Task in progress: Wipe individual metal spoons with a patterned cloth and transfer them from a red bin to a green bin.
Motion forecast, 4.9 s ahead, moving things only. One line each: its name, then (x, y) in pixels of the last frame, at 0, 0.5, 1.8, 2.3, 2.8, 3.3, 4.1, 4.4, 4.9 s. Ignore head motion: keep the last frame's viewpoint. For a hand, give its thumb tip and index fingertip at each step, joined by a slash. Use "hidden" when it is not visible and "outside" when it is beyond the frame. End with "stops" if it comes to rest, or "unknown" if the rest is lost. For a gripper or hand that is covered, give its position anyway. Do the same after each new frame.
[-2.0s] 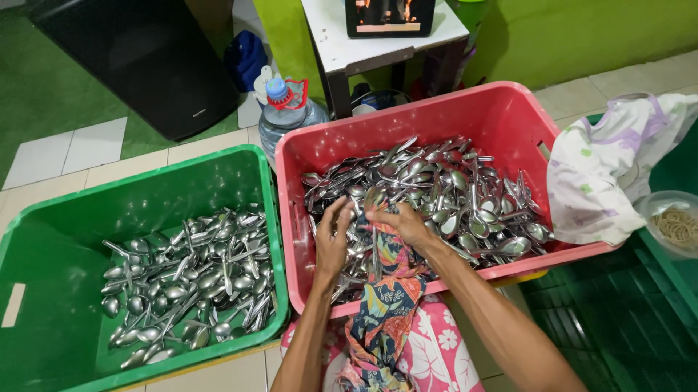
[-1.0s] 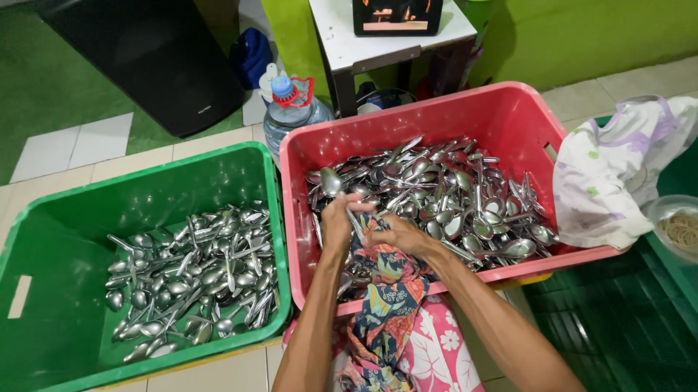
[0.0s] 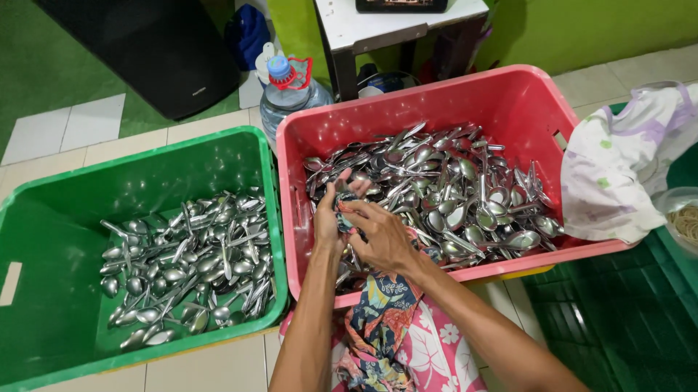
floral patterned cloth: (386, 303) (389, 300) (389, 296) (388, 295) (390, 294) (389, 291) (394, 275) (388, 287) (389, 285)
metal spoon: (342, 196) (329, 207) (339, 199) (333, 202) (362, 179) (354, 201) (368, 206) (360, 202) (379, 209)
left hand: (327, 183)/(347, 172) (316, 176)/(328, 173) (317, 179)/(335, 170) (305, 178)/(324, 170) (356, 180)/(370, 177) (354, 203)/(368, 210) (361, 218)/(377, 226) (357, 214)/(368, 219) (358, 207)/(365, 198)
right hand: (354, 233)/(341, 219) (370, 228)/(369, 240) (366, 208)/(351, 183) (370, 212)/(372, 186) (366, 217)/(376, 218) (368, 195)/(370, 189) (408, 167)/(400, 187) (367, 189)/(373, 181) (376, 194)/(383, 208)

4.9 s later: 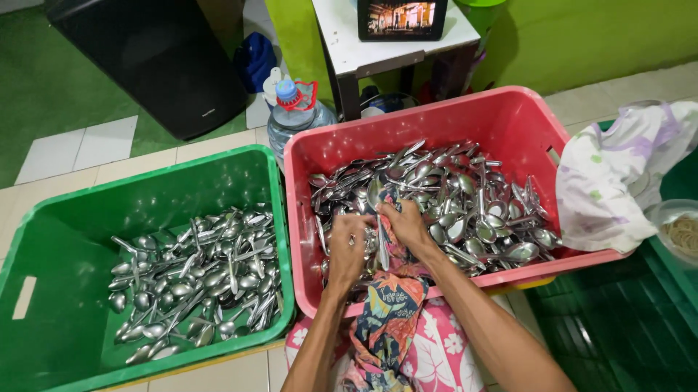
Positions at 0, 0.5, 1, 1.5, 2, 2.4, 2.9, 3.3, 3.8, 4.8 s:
floral patterned cloth: (390, 298) (384, 300) (388, 304) (387, 295) (384, 315) (386, 306) (392, 303) (401, 274) (416, 234) (396, 257)
metal spoon: (380, 223) (350, 221) (349, 228) (348, 235) (367, 225) (348, 210) (361, 208) (309, 216) hidden hidden
left hand: (359, 221)/(366, 213) (344, 187)/(361, 183) (325, 179)/(353, 176) (326, 173)/(347, 168) (310, 176)/(325, 175) (343, 200)/(360, 190) (351, 223)/(366, 231) (309, 232)/(313, 220) (396, 224)/(400, 210) (307, 167)/(342, 166)
right hand: (377, 209)/(384, 222) (358, 238)/(366, 240) (355, 205)/(355, 218) (375, 212)/(375, 242) (351, 263)/(363, 274) (366, 234)/(376, 252) (387, 202)/(383, 194) (446, 168)/(441, 185) (464, 151)/(434, 137) (486, 270)/(449, 258)

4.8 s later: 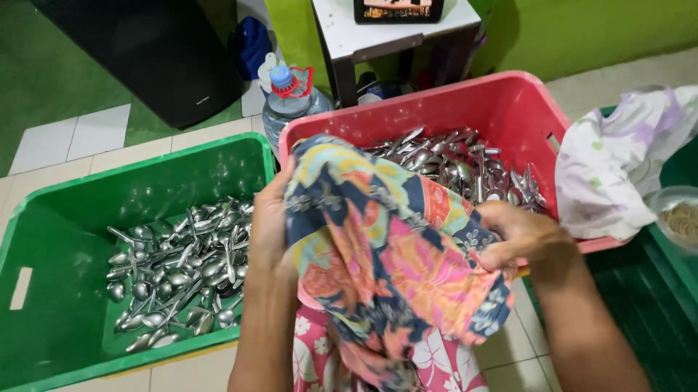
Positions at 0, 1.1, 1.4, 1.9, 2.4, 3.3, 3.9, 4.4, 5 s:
floral patterned cloth: (393, 250) (470, 250) (447, 272) (430, 260) (422, 277) (403, 286) (403, 283) (398, 295) (398, 283)
left hand: (304, 159)/(339, 158) (466, 259)/(462, 290) (399, 259)/(396, 251) (363, 212)/(363, 209) (351, 191)/(347, 186) (367, 212)/(375, 216) (355, 210)/(368, 213) (362, 216)/(370, 223) (365, 212)/(371, 220)
right hand: (483, 263)/(446, 251) (498, 215)/(484, 197) (453, 191)/(456, 192) (428, 168)/(430, 166) (422, 188)/(429, 164) (397, 180)/(393, 170) (404, 190)/(404, 169) (372, 199)/(375, 192) (393, 179)/(394, 172)

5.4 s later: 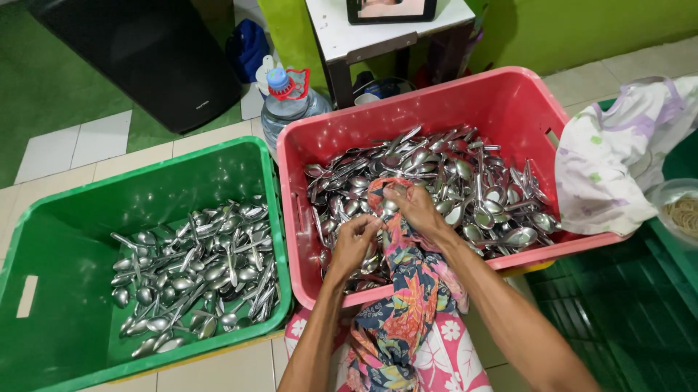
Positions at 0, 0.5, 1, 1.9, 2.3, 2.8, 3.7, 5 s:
metal spoon: (380, 216) (382, 196) (365, 201) (371, 187) (382, 193) (368, 189) (376, 186) (404, 168)
left hand: (378, 221)/(384, 229) (407, 243)/(409, 242) (390, 213)/(385, 208) (363, 222)/(373, 216) (364, 224)/(377, 223) (369, 229)/(361, 213) (364, 219)/(378, 235) (403, 251)/(395, 250)
right hand: (385, 195)/(387, 210) (415, 178)/(405, 198) (394, 187)/(396, 209) (368, 213)/(360, 204) (417, 172)/(417, 162) (362, 216)/(352, 199) (367, 209)/(359, 196) (392, 193)/(407, 208)

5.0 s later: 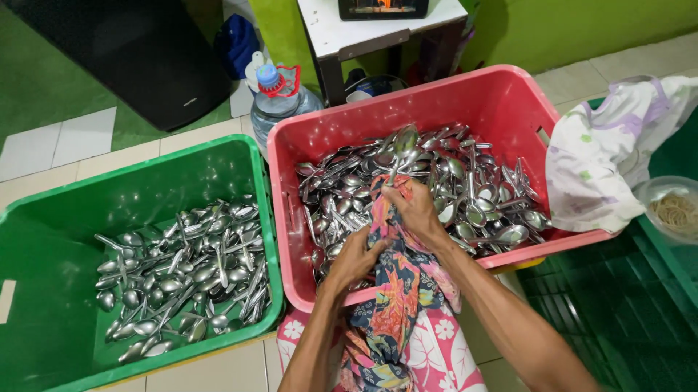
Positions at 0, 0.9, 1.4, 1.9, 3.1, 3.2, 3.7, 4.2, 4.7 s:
floral patterned cloth: (397, 285) (396, 297) (395, 295) (393, 292) (398, 282) (398, 289) (397, 291) (395, 294) (392, 299)
metal spoon: (396, 166) (355, 197) (354, 213) (355, 213) (362, 205) (359, 210) (356, 211) (356, 205) (338, 197)
left hand: (396, 249)/(388, 248) (365, 211)/(371, 207) (349, 222)/(362, 221) (358, 223)/(368, 226) (353, 223)/(362, 224) (350, 223)/(360, 224) (354, 223)/(361, 226) (356, 228)/(361, 224) (340, 214)/(349, 215)
right hand: (384, 191)/(400, 205) (359, 236)/(369, 233) (372, 208)/(372, 191) (375, 200)/(376, 192) (396, 185)/(398, 172) (381, 194)/(382, 175) (363, 206)/(364, 187) (362, 201)/(363, 185) (353, 222)/(347, 199)

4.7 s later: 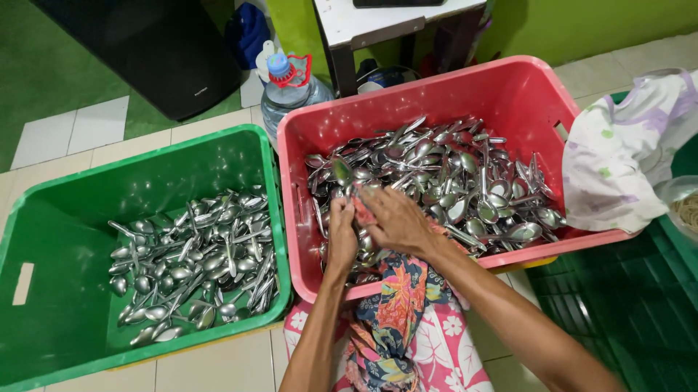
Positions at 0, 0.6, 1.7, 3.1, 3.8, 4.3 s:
floral patterned cloth: (399, 294) (404, 288) (404, 286) (405, 285) (405, 277) (402, 280)
metal spoon: (347, 189) (355, 191) (352, 203) hidden hidden hidden
left hand: (349, 207)/(357, 208) (362, 210)/(366, 213) (329, 191)/(332, 189) (368, 232)/(373, 222) (369, 235)/(368, 229) (348, 198)/(352, 189)
right hand: (361, 216)/(356, 192) (374, 198)/(386, 202) (379, 218)/(396, 227) (406, 182)/(411, 167) (398, 186)/(404, 167) (398, 182)/(403, 167)

